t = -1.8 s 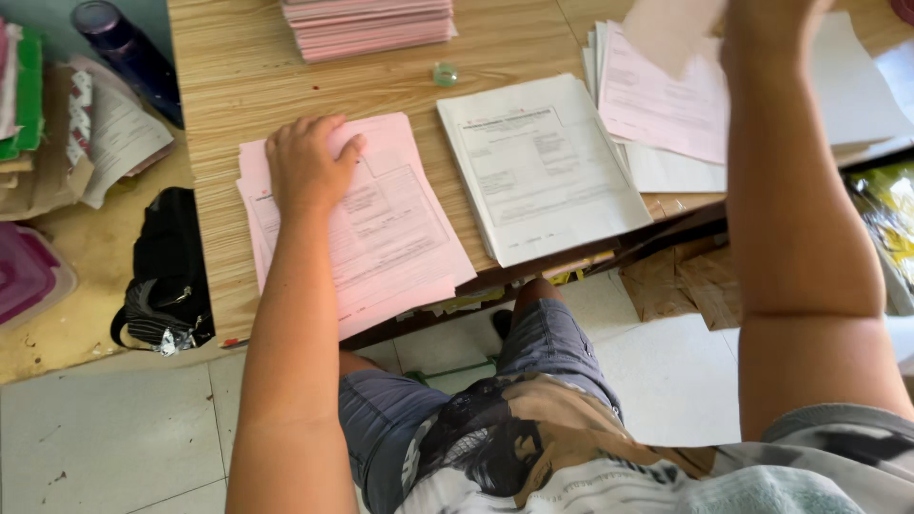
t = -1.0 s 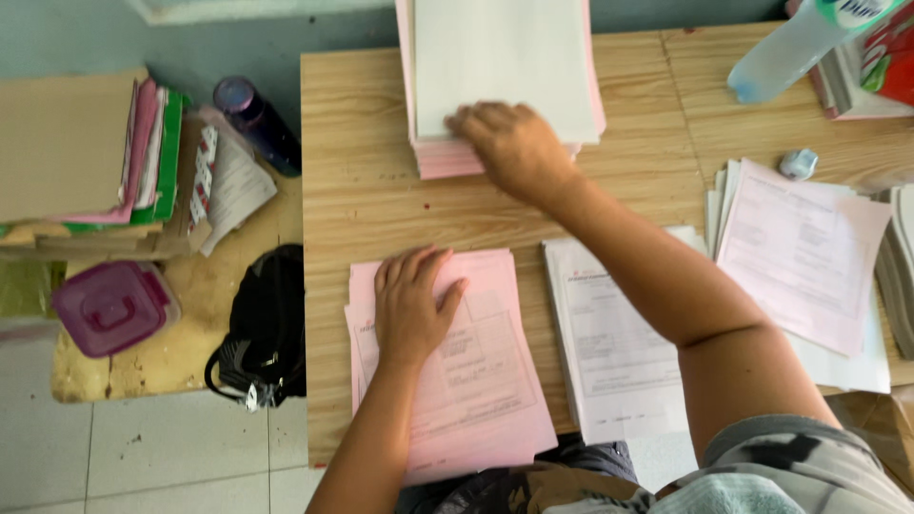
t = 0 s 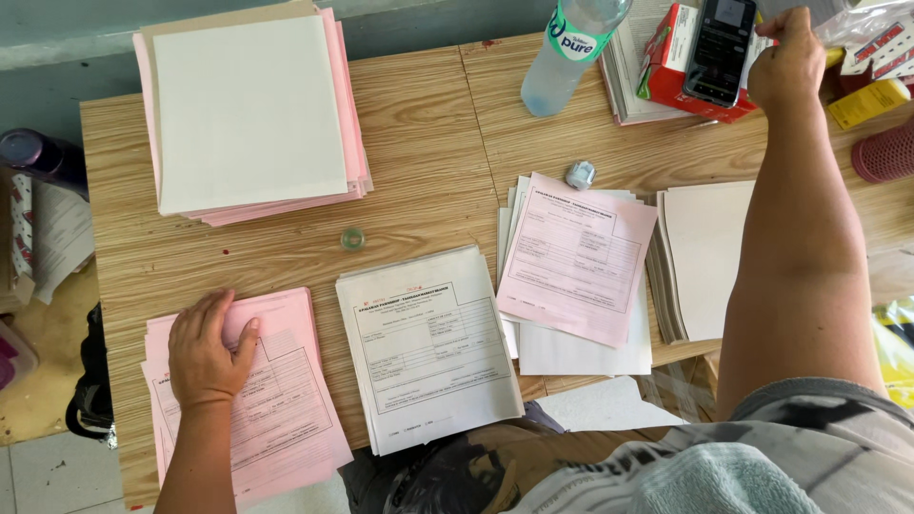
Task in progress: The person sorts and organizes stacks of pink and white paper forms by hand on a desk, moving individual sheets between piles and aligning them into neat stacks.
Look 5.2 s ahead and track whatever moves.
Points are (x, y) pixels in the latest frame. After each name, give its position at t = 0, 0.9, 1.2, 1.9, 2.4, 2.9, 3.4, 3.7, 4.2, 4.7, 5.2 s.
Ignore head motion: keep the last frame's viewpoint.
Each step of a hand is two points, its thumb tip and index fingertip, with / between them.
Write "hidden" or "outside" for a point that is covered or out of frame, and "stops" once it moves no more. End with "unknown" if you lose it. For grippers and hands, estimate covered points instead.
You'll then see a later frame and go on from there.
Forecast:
thin stack of pink printed forms: (246, 400) (246, 400) (246, 400) (246, 400) (246, 400) (246, 400) (246, 400) (246, 400) (243, 434) (247, 379) (241, 377)
left hand: (258, 324)/(233, 293) (260, 321)/(234, 290) (262, 324)/(239, 296) (255, 333)/(231, 303) (275, 335)/(254, 301) (278, 336)/(263, 299) (279, 331)/(261, 291) (283, 344)/(261, 301) (308, 484)/(290, 419) (263, 506)/(238, 430) (405, 402)/(405, 350)
right hand: (786, 59)/(762, 15) (771, 43)/outside unknown

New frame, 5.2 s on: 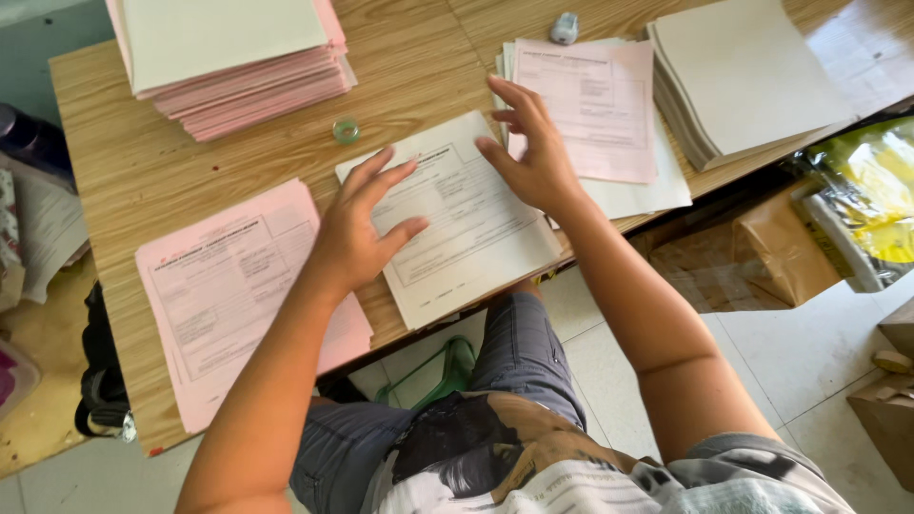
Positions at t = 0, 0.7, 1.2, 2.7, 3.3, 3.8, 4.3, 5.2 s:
white printed form sheets: (448, 217) (448, 217) (448, 217) (448, 217) (448, 217) (448, 217) (448, 217) (412, 222)
left hand: (427, 232)/(416, 175) (468, 134)/(459, 101) (466, 131)/(457, 100) (469, 124)/(467, 116) (470, 127)/(469, 114) (464, 116)/(468, 106) (463, 123)/(463, 108) (419, 320)/(419, 310)
right hand: (483, 149)/(494, 92) (469, 141)/(456, 107) (467, 138)/(454, 111) (462, 129)/(452, 105) (480, 94)/(473, 47) outside unknown

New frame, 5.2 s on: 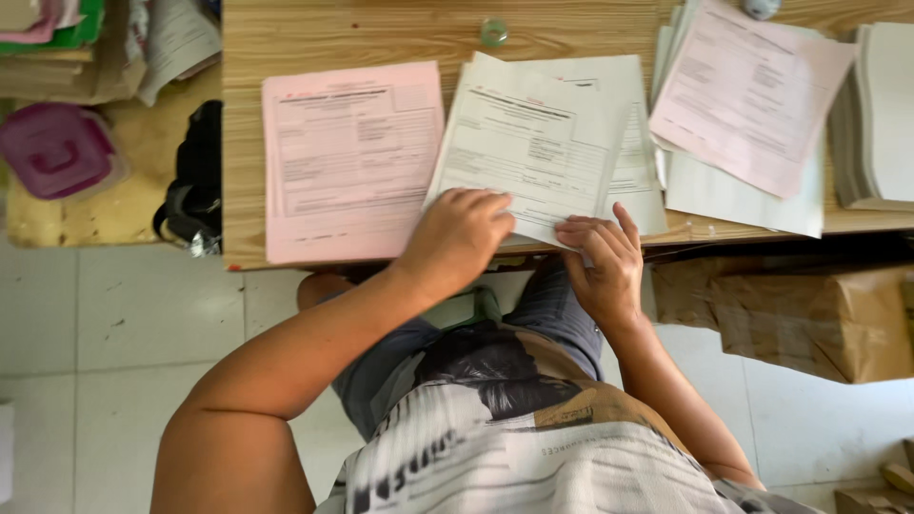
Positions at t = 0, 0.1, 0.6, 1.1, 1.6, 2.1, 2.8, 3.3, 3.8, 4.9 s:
small round green container: (494, 31) (494, 31) (494, 31) (494, 31) (498, 33) (522, 36) (495, 28) (479, 37) stops
white printed form sheets: (528, 150) (500, 162) (555, 204) (525, 209) stops
left hand: (508, 245)/(511, 236) (477, 251)/(483, 243) (439, 275)/(427, 207) (419, 268)/(393, 194) (429, 172)/(424, 117) (439, 25)/outside (450, 66)/(469, 22) (473, 65)/(480, 27) (466, 73)/(467, 48) (469, 90)/(473, 36)
right hand: (564, 247)/(563, 252) (544, 247)/(547, 255) (616, 275)/(624, 255) (515, 66)/(528, 33) (481, 37)/(489, 27) (479, 22)/(493, 34) (468, 32)/outside (469, 53)/outside (456, 51)/outside (455, 47)/outside

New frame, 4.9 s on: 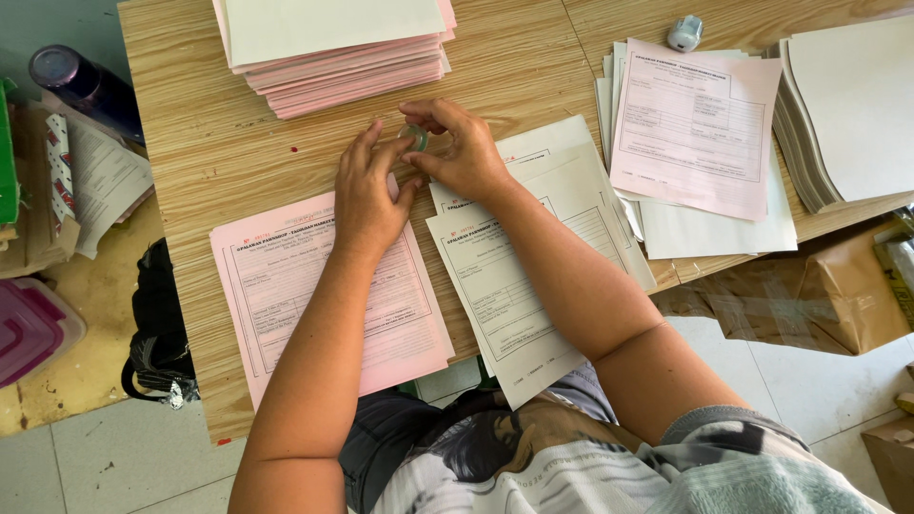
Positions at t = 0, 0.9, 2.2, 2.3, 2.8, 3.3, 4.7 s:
small round green container: (416, 138) (412, 148) (410, 148) (408, 144) (409, 148) (408, 151) (390, 135)
left hand: (422, 191)/(413, 145) (412, 186)/(399, 171) (417, 192)/(402, 170) (418, 190)/(398, 168) (418, 192)/(403, 167) (415, 193)/(401, 170) (323, 140)/(360, 122)
right hand: (398, 164)/(397, 109) (393, 178)/(390, 122) (398, 178)/(394, 121) (399, 176)/(395, 119) (396, 179)/(394, 121) (395, 183)/(392, 123) (402, 141)/(402, 129)

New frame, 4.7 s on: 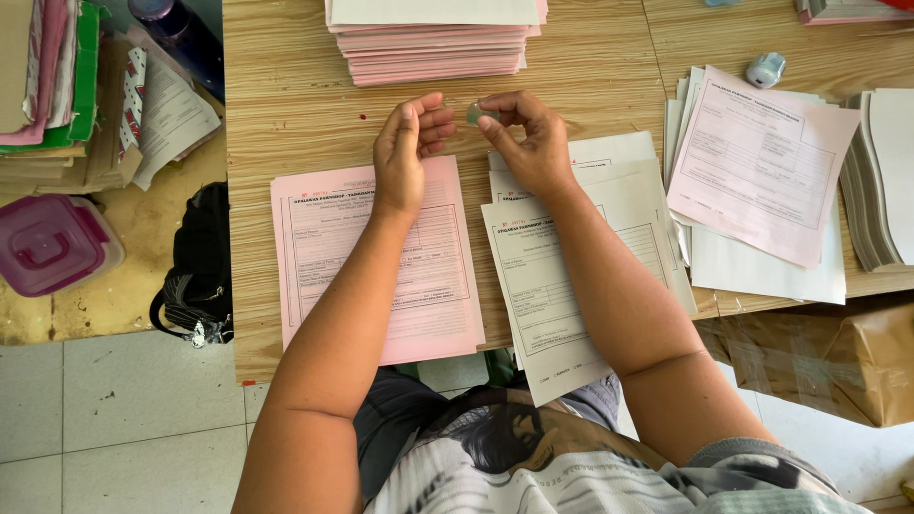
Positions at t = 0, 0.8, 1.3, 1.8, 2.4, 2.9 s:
small round green container: (476, 114) (459, 126) (452, 116) (449, 119) (505, 120) (497, 121)
left hand: (408, 108)/(443, 99) (455, 123)/(454, 93) (470, 136)/(443, 83) (466, 128)/(442, 83) (472, 136)/(458, 95) (475, 131)/(452, 150)
right hand: (479, 124)/(482, 113) (452, 149)/(460, 128) (452, 155)/(460, 127) (459, 147)/(479, 124) (510, 138)/(491, 116) (521, 78)/(530, 85)

